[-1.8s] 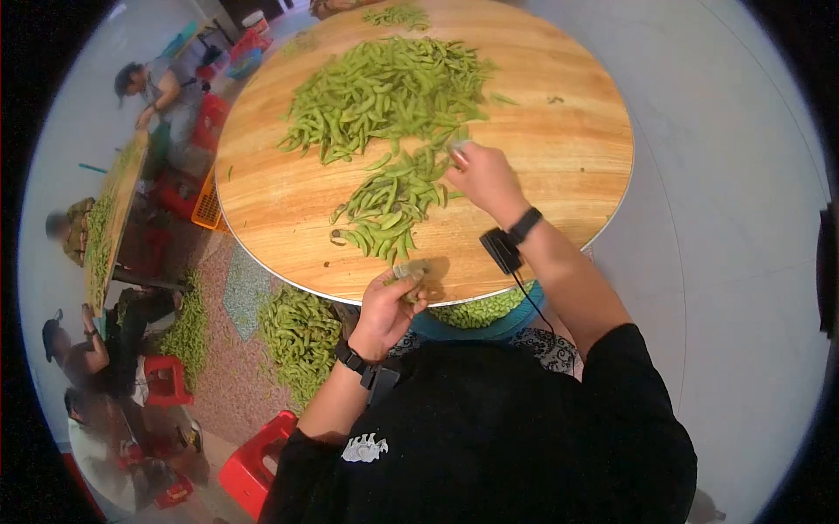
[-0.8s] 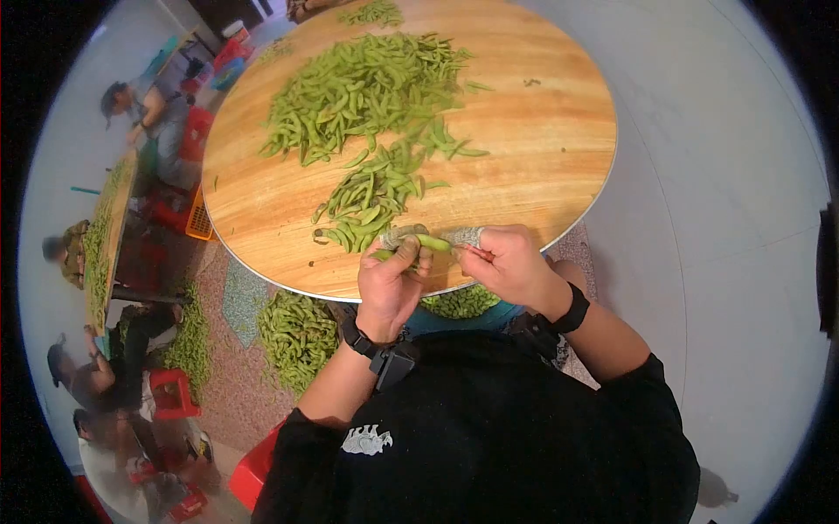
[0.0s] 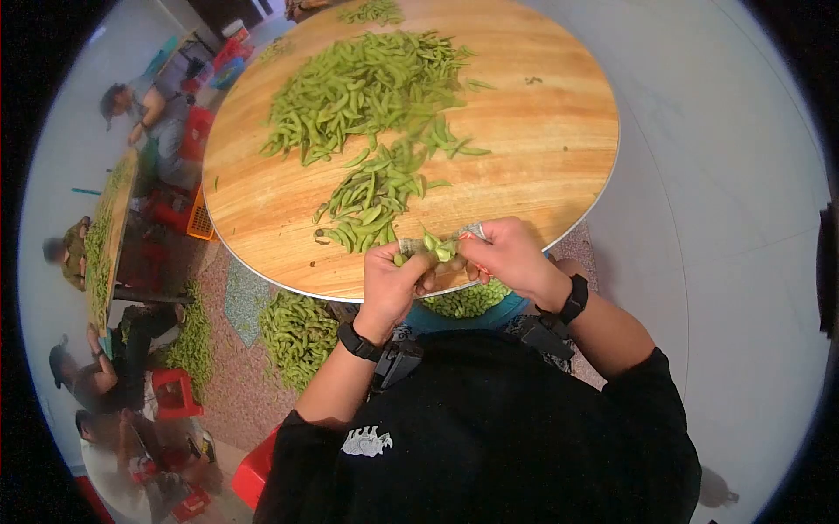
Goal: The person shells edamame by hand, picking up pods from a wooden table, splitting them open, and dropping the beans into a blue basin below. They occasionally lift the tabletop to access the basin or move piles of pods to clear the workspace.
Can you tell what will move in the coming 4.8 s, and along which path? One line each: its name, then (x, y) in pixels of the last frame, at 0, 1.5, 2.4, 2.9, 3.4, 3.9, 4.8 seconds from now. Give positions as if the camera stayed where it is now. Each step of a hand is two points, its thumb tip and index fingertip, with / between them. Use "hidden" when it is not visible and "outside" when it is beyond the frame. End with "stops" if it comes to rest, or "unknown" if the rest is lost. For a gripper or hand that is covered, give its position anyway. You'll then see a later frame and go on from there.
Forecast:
small red-handled knife: (472, 241) (491, 266) (492, 179) (481, 210) (471, 228) (475, 232) (457, 215)
green edamame pod: (442, 248) (423, 278) hidden hidden hidden hidden hidden
empty edamame shells: (400, 259) (396, 295) hidden hidden hidden hidden hidden
green edamame pod: (475, 152) (475, 152) (445, 186) (432, 210) (432, 223) (436, 233) (437, 242)
left hand: (430, 251)/(433, 254) (407, 297)/(408, 288) (415, 211)/(422, 200) (404, 214)/(411, 212) (405, 218)/(410, 208) (422, 236)/(427, 227) (440, 250)/(428, 255)
right hand: (459, 252)/(462, 259) (483, 276)/(500, 271) (478, 182)/(480, 177) (463, 215)/(461, 199) (454, 234)/(483, 238) (456, 246)/(474, 257) (438, 231)/(468, 225)

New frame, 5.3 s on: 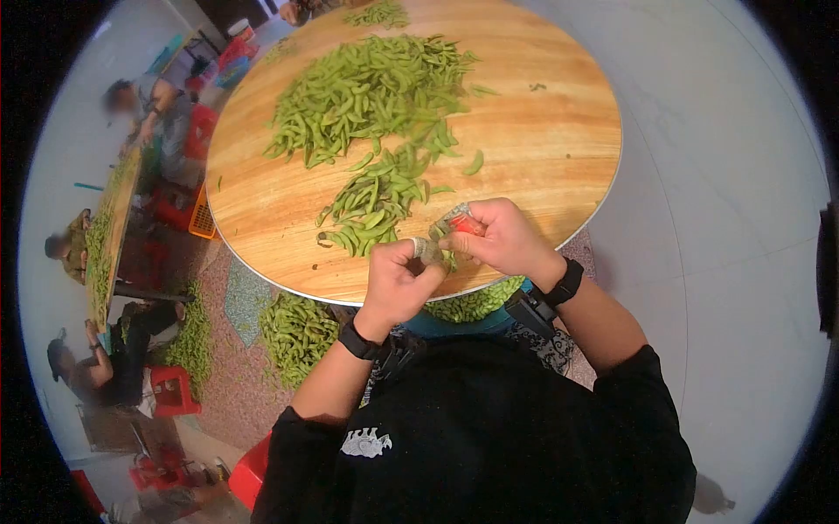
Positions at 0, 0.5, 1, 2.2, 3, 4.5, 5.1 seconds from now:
small red-handled knife: (465, 225) (471, 230) (460, 257) (455, 203) (477, 250) (464, 240) (464, 256)
green edamame pod: (476, 162) (476, 162) (476, 162) (426, 212) (437, 246) (446, 269) (431, 279)
left hand: (442, 263)/(436, 271) (432, 263)/(435, 273) (431, 260)/(422, 269) (404, 222)/(405, 204) (409, 238)/(415, 228) (453, 274)/(450, 275) (433, 267)/(438, 269)
right hand: (445, 244)/(452, 240) (449, 245)/(445, 243) (448, 261)/(450, 245) (446, 217)/(449, 174) (461, 256)/(475, 262) (455, 255)/(463, 246) (442, 288)/(440, 266)

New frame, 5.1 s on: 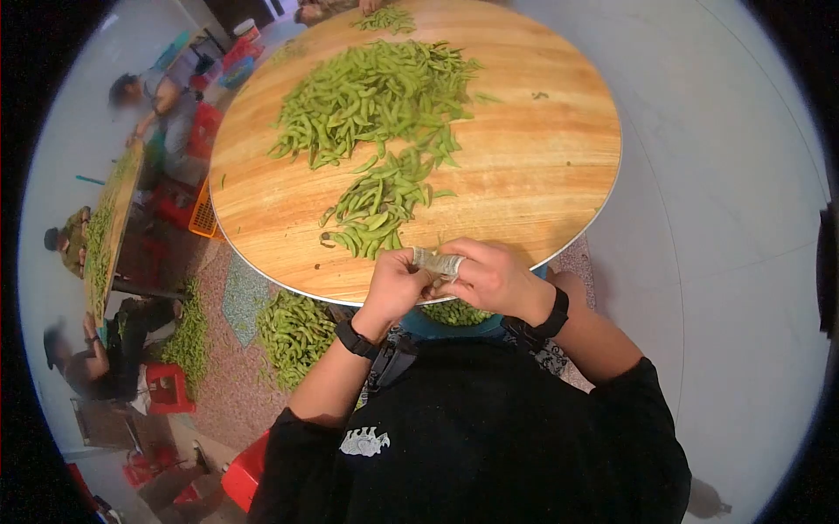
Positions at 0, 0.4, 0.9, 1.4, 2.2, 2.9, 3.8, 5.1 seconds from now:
small red-handled knife: (467, 257) (466, 267) (466, 279) (488, 263) (468, 217) (464, 249) (471, 294) (466, 247)
green edamame pod: hidden hidden hidden hidden (436, 212) (431, 241) hidden hidden
green edamame pod: hidden hidden hidden hidden hidden (449, 211) (449, 211) (425, 239)
left hand: (435, 268)/(440, 270) (444, 264)/(446, 269) (450, 262)/(449, 279) (293, 332)/(290, 325) (435, 221)/(431, 198) (414, 233)/(420, 225) (355, 295)/(352, 288) (403, 236)/(412, 223)
right hand: (445, 288)/(444, 266) (456, 285)/(459, 259) (457, 281)/(462, 259) (476, 276)/(485, 266) (448, 198)/(446, 202) (454, 255)/(455, 247) (465, 300)/(471, 292) (454, 251)/(470, 252)

